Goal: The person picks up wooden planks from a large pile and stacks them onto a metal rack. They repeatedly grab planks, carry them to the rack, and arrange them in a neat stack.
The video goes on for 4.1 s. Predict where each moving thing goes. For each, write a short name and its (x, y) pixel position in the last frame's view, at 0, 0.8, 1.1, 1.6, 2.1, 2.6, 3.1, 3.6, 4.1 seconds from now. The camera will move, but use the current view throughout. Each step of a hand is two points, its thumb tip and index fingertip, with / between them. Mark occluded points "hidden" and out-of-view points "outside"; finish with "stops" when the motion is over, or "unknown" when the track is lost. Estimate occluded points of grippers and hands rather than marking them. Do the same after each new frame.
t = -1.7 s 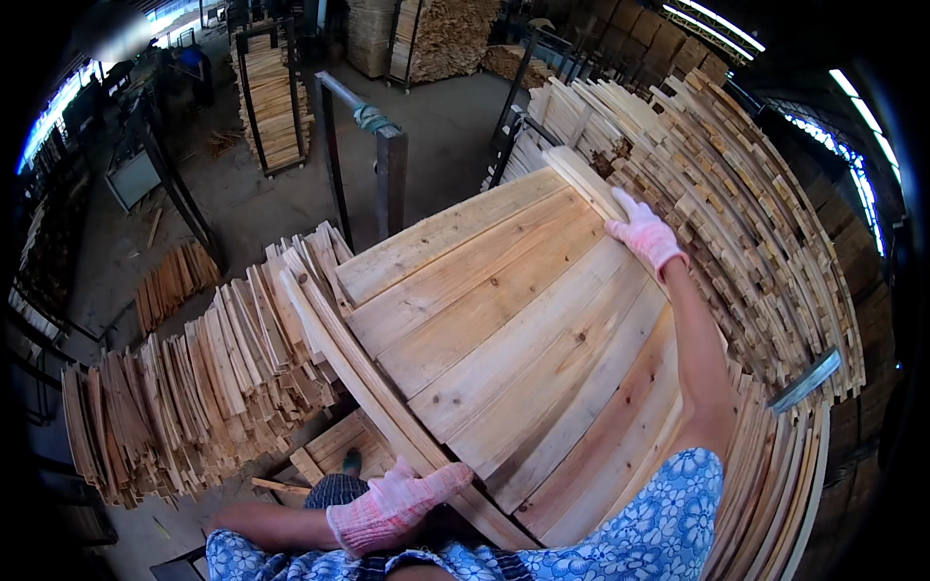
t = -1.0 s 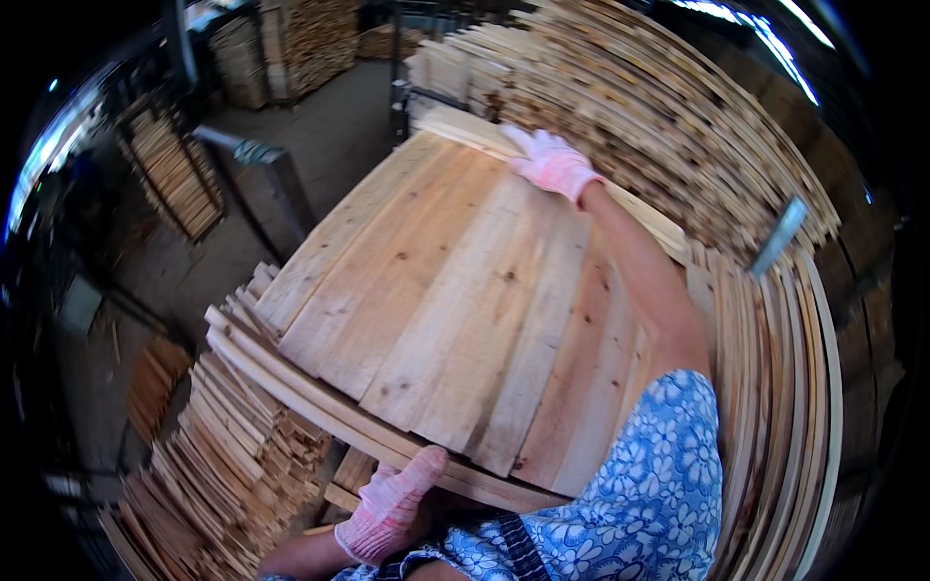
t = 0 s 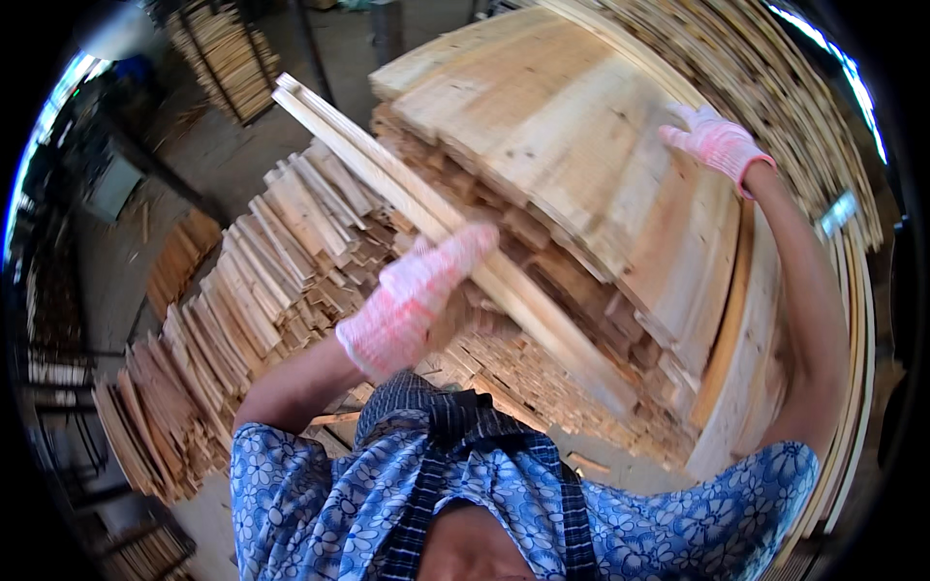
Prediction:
bundle of long pale slats: (443, 229) (508, 188) (508, 26) (551, 115) (579, 137) (577, 147) stops
pair of pale spacer slats: (651, 65) (651, 65) (651, 65) (651, 65) (651, 65) (640, 54) (606, 28) (626, 49) (632, 41)
left hand: (489, 228)/(508, 233) (549, 178)/(569, 183) (593, 70)/(588, 103) (414, 33)/(435, 16) (445, 34)/(477, 43) (392, 28)/(415, 12) outside outside (395, 110)/(424, 76)
right hand: (662, 129)/(669, 106) (644, 117)/(643, 100) (619, 181)/(620, 75) (656, 234)/(665, 161) (650, 253)/(682, 180) (665, 66)/(680, 49) (645, 55)/(664, 47) (684, 87)/(702, 73) (749, 259)/(748, 279)

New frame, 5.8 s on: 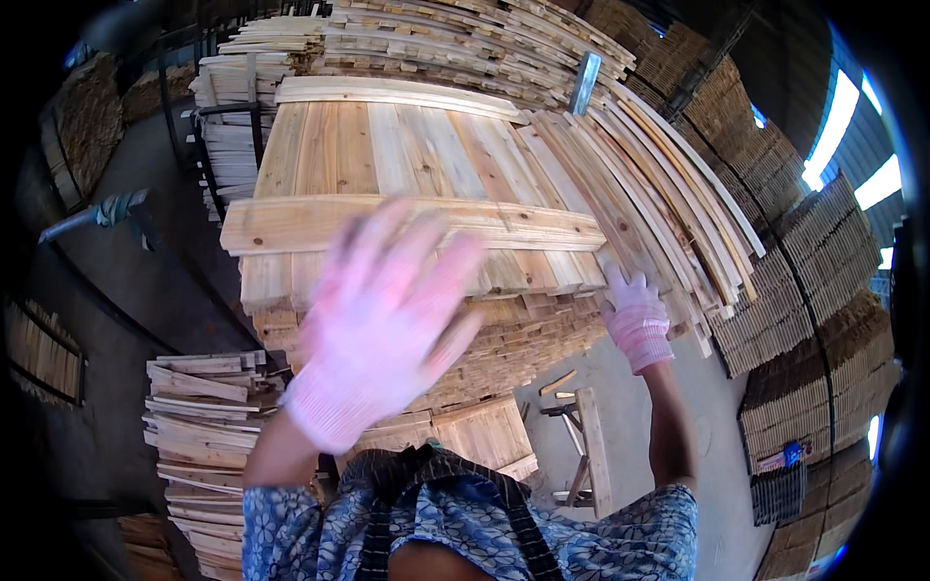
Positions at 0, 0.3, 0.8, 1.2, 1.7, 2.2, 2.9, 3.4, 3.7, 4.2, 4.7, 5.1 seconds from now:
thin whitish plank: (581, 211) (636, 184) (497, 175) hidden hidden hidden hidden hidden hidden hidden hidden hidden
left hand: (435, 306)/(429, 234) (428, 243)/(430, 200) (341, 317)/(334, 252) (249, 550)/(235, 544) outside outside outside outside outside outside (421, 537)/(401, 546) (400, 550)/(399, 547)
right hand: (609, 308)/(616, 269) (631, 273)/(648, 236) (463, 319)/(469, 271) (334, 421)/(307, 405) (331, 374)/(304, 357) (323, 365)/(303, 347) unknown

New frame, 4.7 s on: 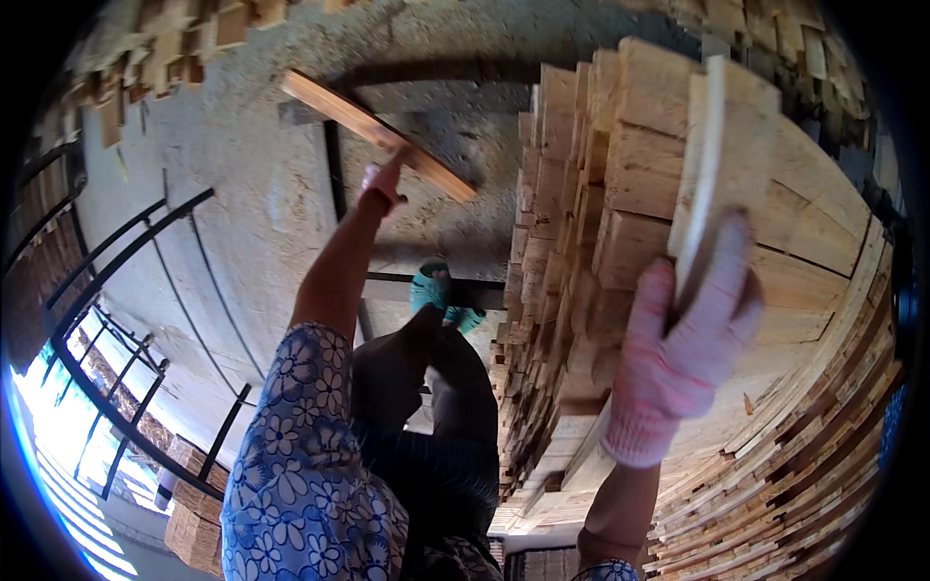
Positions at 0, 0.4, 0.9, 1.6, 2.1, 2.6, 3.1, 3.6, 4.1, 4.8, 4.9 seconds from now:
reddish-brown plank: (381, 135) (394, 172) (791, 363) (743, 313) (743, 313) (810, 335) (766, 129) (739, 152) (830, 341) (819, 321) (819, 321)
flat pale spacer board: (836, 334) (836, 334) (836, 334) (836, 334) (824, 356) (831, 357) (837, 360) (831, 334) (817, 349) (808, 368) (808, 368)
left hand: (408, 206)/(402, 152) (390, 156)/(402, 155) (502, 549)/(556, 482) (861, 216)/(849, 152) (833, 312)/(842, 261) (802, 368)/(856, 343) (842, 214)/(811, 150) (793, 188)/(810, 122) (812, 339)/(851, 327) (736, 51)/(726, 28) (736, 44)/(724, 24)
right hand: (659, 263)/(740, 210) (637, 270)/(718, 217) (625, 221)/(692, 178) (761, 387)/(782, 390) (750, 384)/(773, 384) (752, 386)/(784, 374) (750, 402)/(781, 390) (753, 382)/(786, 372) (750, 391)/(784, 375) (676, 479)/(705, 482) (692, 444)/(723, 444)

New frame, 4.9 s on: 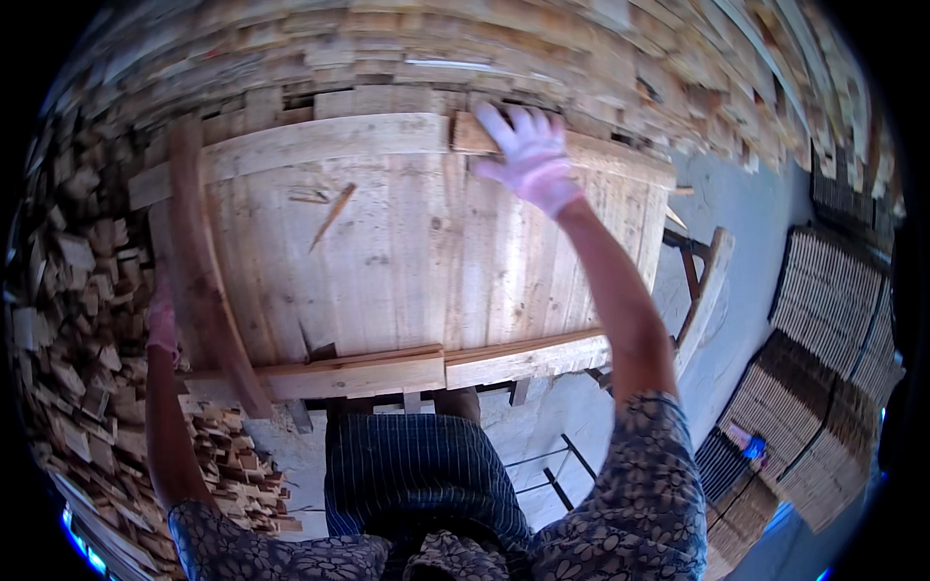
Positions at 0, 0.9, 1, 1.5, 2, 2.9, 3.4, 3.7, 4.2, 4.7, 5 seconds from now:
narrow yellowish plank: hidden hidden hidden hidden hidden outside outside outside (132, 550) (408, 368) (648, 335)
bunch of tan planks: hidden hidden hidden hidden hidden (136, 572) (127, 560) (113, 541) (166, 525) (339, 286) (334, 287)
left hand: (171, 286)/(166, 273) (186, 327)/(181, 297) (175, 307)/(175, 298) (212, 349)/(193, 330) (366, 531)/(356, 519) outside/(282, 559) outside outside outside (431, 523)/(394, 496) (575, 445)/(580, 404)
right hand: (482, 164)/(484, 109) (665, 263)/(655, 258) (666, 262)/(662, 257) (611, 249)/(612, 228) (316, 530)/(306, 510) (253, 573)/(244, 553) outside/(129, 555) (157, 575)/(125, 545) outside/(263, 565) (489, 421)/(432, 387) (638, 340)/(645, 324)

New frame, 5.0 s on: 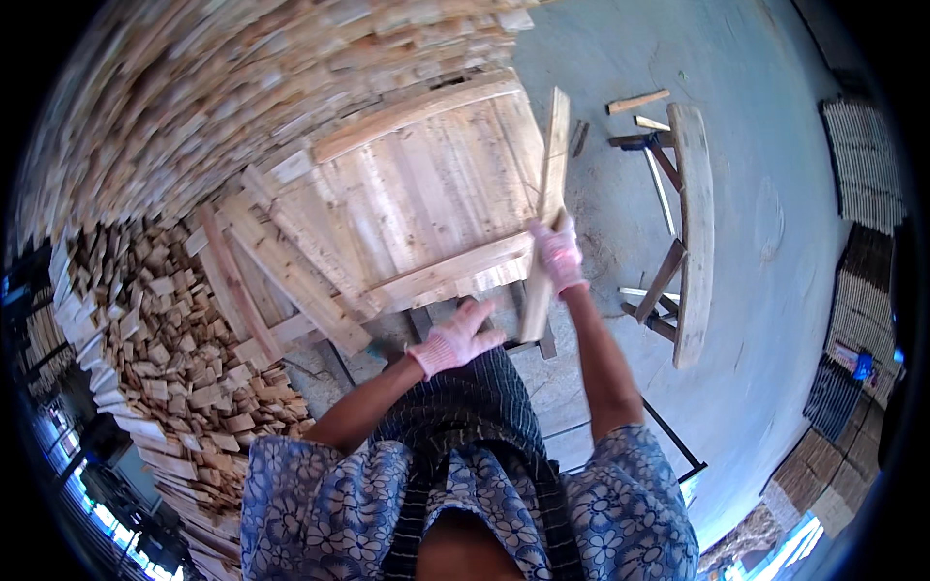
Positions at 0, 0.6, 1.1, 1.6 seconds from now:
narrow yellowish plank: (549, 215) (584, 163) (545, 146) (531, 144)
left hand: (497, 336)/(495, 297) (489, 292)/(483, 261) (490, 216)/(476, 185) (439, 119)/(431, 89)
right hand: (530, 222)/(558, 210) (568, 180)/(590, 177) (537, 187)/(562, 179) (530, 188)/(551, 180)

